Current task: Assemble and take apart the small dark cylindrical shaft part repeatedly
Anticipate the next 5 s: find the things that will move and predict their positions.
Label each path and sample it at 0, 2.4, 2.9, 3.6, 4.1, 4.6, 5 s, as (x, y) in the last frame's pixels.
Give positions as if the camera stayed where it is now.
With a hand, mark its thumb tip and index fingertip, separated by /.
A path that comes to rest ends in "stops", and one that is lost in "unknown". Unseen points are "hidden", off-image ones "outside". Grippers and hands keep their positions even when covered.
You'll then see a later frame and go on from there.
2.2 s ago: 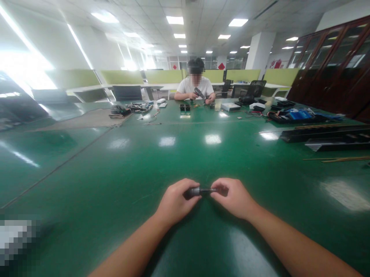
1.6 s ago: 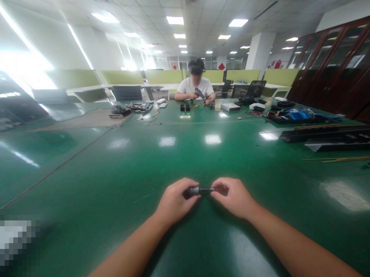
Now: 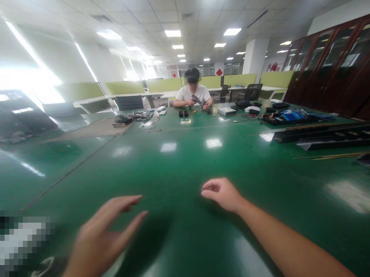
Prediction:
small dark cylindrical shaft part: (46, 268) hidden hidden (194, 173) (204, 184) (204, 184) (207, 183)
right hand: (202, 194)/(202, 193) (203, 194)/(202, 195) (196, 196)/(200, 201) (203, 187)/(209, 194) (207, 197)/(218, 200) (215, 193)/(219, 189) (217, 193)/(213, 179)

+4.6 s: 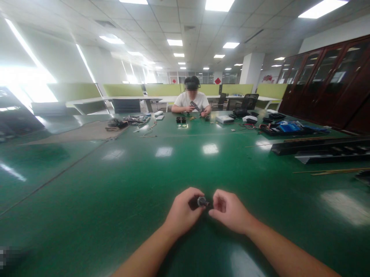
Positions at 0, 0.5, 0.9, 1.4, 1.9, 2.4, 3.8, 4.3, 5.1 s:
left hand: (202, 206)/(205, 199) (205, 207)/(208, 198) (205, 208)/(208, 201) (208, 210)/(210, 202) stops
right hand: (213, 213)/(217, 210) (215, 213)/(211, 196) (217, 212)/(211, 203) (217, 211)/(211, 203) (216, 210)/(210, 203) (216, 209)/(210, 202) (215, 215)/(207, 202) (217, 213)/(211, 200) (218, 208)/(213, 199)

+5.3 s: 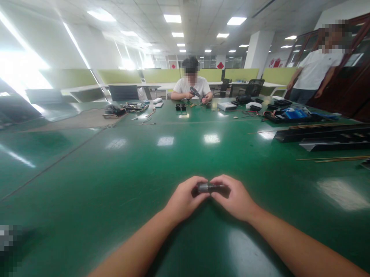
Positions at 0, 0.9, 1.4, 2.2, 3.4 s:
left hand: (207, 194)/(208, 185) (209, 197)/(210, 188) (209, 196)/(210, 187) (208, 194)/(209, 185) (204, 191)/(204, 178)

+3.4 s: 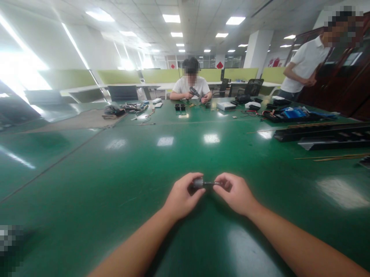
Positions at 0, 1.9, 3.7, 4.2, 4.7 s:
small dark cylindrical shaft part: (202, 183) outside hidden hidden hidden
left hand: (203, 190)/(204, 177) (141, 207)/(133, 183) unknown
right hand: (216, 187)/(215, 185) (211, 187)/(211, 194) (205, 209)/(206, 205) (205, 211)/(205, 206) (207, 207)/(206, 204)

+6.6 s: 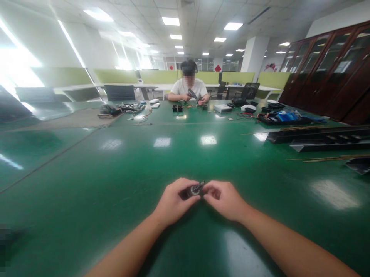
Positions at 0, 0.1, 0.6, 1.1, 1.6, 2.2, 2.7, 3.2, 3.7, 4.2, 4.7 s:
left hand: (199, 196)/(200, 186) (199, 196)/(201, 186) (197, 196)/(200, 189) (199, 198)/(201, 189) (199, 199)/(200, 189) (198, 197)/(200, 188) (197, 197)/(200, 188) (195, 196)/(198, 187) (192, 195)/(196, 185) (191, 193)/(194, 184) (189, 191)/(191, 182)
right hand: (207, 198)/(202, 194) (208, 195)/(203, 189) (207, 197)/(202, 187) (205, 197)/(201, 191) (205, 197)/(202, 194) (205, 197)/(203, 195) (205, 196)/(205, 194) (206, 195)/(206, 194) (207, 193)/(207, 193) (208, 192)/(208, 191) (210, 191)/(209, 189)

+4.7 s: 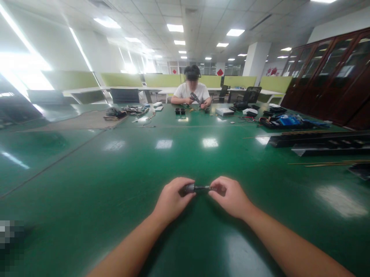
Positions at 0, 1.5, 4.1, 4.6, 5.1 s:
small dark cylindrical shaft part: (194, 189) outside hidden (202, 192) (199, 195)
left hand: (192, 192)/(194, 183) (136, 224)/(138, 212) unknown
right hand: (212, 192)/(211, 191) (203, 204)/(203, 204) (202, 211)/(201, 209) (215, 196)/(207, 186) (214, 199)/(206, 190)

